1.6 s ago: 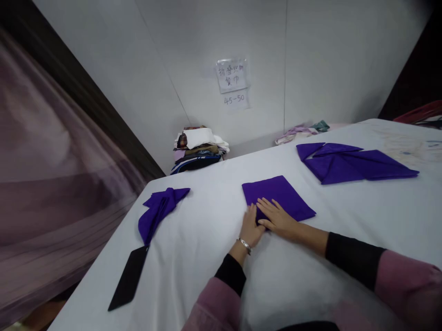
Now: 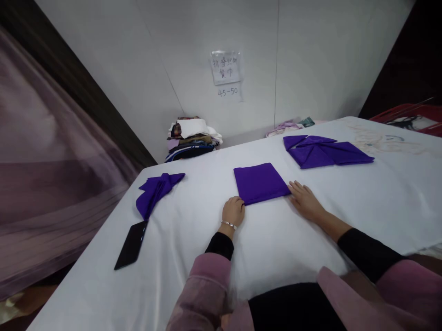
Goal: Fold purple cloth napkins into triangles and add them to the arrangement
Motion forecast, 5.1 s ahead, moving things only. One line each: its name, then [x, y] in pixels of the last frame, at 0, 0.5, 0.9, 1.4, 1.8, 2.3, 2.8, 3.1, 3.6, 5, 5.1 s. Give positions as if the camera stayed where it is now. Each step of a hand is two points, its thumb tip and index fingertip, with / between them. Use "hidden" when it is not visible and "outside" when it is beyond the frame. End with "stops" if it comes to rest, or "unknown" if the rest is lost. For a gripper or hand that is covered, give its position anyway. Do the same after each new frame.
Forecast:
purple cloth napkin: [260, 182] [260, 182] [260, 182] [260, 182] [260, 182] [260, 182] [260, 182] [260, 182] [260, 182] [249, 208] [251, 209]
left hand: [242, 205]/[246, 204] [250, 207]/[250, 202] [257, 195]/[252, 187] [272, 208]/[264, 192] [275, 210]/[264, 191] [273, 210]/[264, 192] [272, 209]/[263, 192] [248, 198]/[249, 187] [254, 211]/[247, 199] [218, 235]/[228, 222] [221, 242]/[231, 227]
right hand: [290, 198]/[285, 187] [278, 208]/[275, 194] [278, 210]/[274, 197] [266, 202]/[259, 190] [242, 198]/[234, 192] [236, 182]/[231, 177] [239, 175]/[236, 169] [256, 204]/[251, 191] [275, 205]/[271, 190] [241, 246]/[232, 239] [251, 241]/[241, 235]

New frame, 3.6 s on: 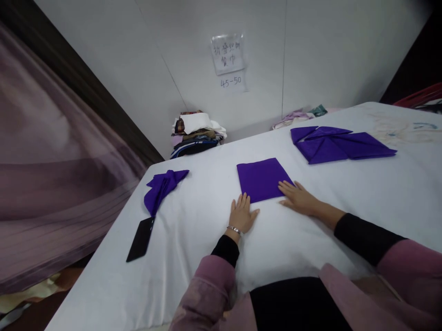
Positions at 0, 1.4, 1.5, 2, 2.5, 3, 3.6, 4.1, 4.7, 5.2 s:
purple cloth napkin: [264, 178] [252, 207] [253, 208] [253, 209] [255, 207] [254, 209] [253, 210] [266, 226] [264, 226] [262, 226]
left hand: [257, 209]/[250, 196] [221, 233]/[231, 220] [223, 240]/[233, 225] [233, 254]/[242, 235] [223, 238]/[223, 233] [234, 238]/[233, 246] [271, 246]/[265, 224] [263, 254]/[263, 240] [249, 244]/[239, 226] [242, 255]/[231, 236]
right hand: [280, 203]/[275, 187] [243, 245]/[234, 237] [253, 240]/[243, 234] [293, 213]/[281, 211] [294, 212]/[283, 210] [291, 210]/[280, 210] [287, 211]/[280, 212] [282, 221]/[275, 220] [261, 208]/[256, 202] [258, 205]/[255, 198]

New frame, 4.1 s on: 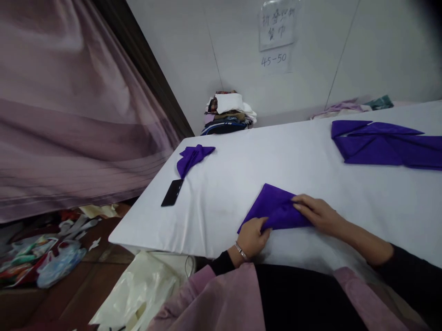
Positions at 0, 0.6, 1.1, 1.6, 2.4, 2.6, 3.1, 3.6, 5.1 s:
left hand: [269, 230]/[271, 220] [257, 219]/[252, 203] [250, 226]/[243, 209] [244, 229]/[241, 212] [242, 226]/[242, 214] [242, 229]/[240, 215] [239, 233]/[240, 233] [236, 232]/[238, 234] unknown
right hand: [296, 206]/[288, 204] [276, 193]/[272, 187] [274, 190]/[272, 184] [273, 190]/[271, 184] [270, 191]/[270, 183] [270, 191]/[270, 183] [270, 191]/[271, 183] [270, 191]/[271, 183] [290, 195]/[289, 182]

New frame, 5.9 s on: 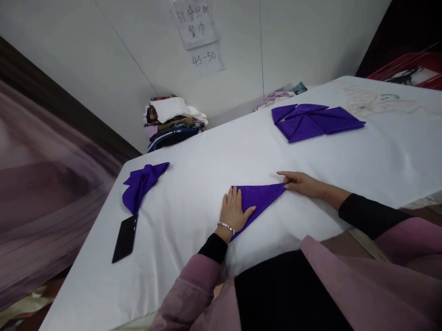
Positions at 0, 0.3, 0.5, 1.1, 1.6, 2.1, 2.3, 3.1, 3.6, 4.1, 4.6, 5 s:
purple cloth napkin: [251, 201] [252, 201] [252, 201] [252, 201] [253, 201] [252, 201] [257, 196] [255, 190] stops
right hand: [284, 186]/[275, 175] [289, 179]/[282, 171] [274, 195]/[267, 178] [272, 210]/[263, 188] [281, 191]/[274, 180] [272, 190]/[275, 190] [272, 174]/[274, 174] [258, 250]/[245, 223] [261, 234]/[245, 218] [258, 194]/[254, 178] [259, 193]/[254, 179] [270, 173]/[264, 161]

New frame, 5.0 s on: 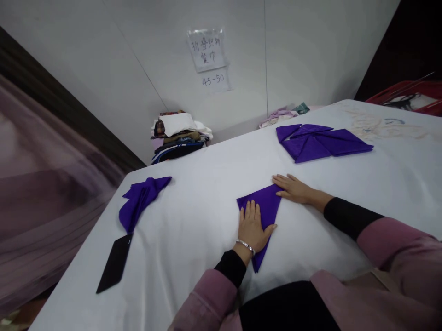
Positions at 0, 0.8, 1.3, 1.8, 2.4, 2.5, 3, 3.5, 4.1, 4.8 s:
purple cloth napkin: [261, 212] [261, 212] [261, 212] [261, 214] [269, 216] [269, 216] [269, 213] stops
left hand: [275, 225]/[258, 204] [256, 215]/[249, 202] [240, 215]/[246, 205] [237, 215]/[246, 204] [245, 225]/[245, 223] [246, 223]/[245, 224] [245, 221]/[246, 226] [245, 222]/[246, 225] [245, 220]/[243, 223] [242, 217]/[242, 221]
right hand: [277, 193]/[270, 180] [265, 219]/[256, 202] [274, 247]/[254, 243] [267, 239]/[251, 236] [277, 218]/[272, 213] [277, 214]/[274, 209] [274, 201]/[274, 196] [273, 190]/[278, 192] [278, 190]/[280, 186] [276, 187]/[274, 183]

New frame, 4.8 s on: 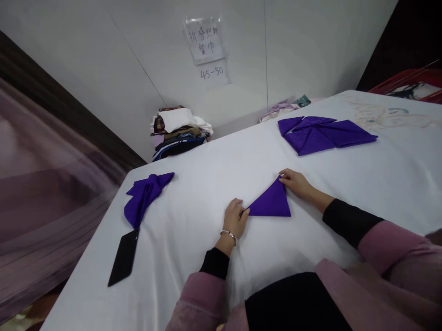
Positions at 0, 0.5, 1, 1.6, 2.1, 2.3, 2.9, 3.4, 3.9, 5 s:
purple cloth napkin: [274, 202] [274, 202] [274, 201] [273, 205] [276, 208] [277, 208] [270, 202] [260, 196] stops
left hand: [247, 210]/[247, 214] [246, 209]/[246, 213] [246, 209]/[245, 212] [247, 210]/[247, 207] [266, 224]/[265, 206] [260, 223]/[265, 205] [252, 208]/[255, 204] [244, 201]/[242, 196] [276, 208]/[272, 191] [278, 212]/[271, 192]
right hand: [280, 180]/[278, 176] [282, 179]/[279, 178] [283, 178]/[281, 180] [285, 182]/[284, 184] [291, 187]/[285, 188] [295, 193]/[284, 193] [294, 200]/[285, 196] [285, 197]/[290, 201] [284, 200]/[293, 203] [277, 219]/[271, 195]

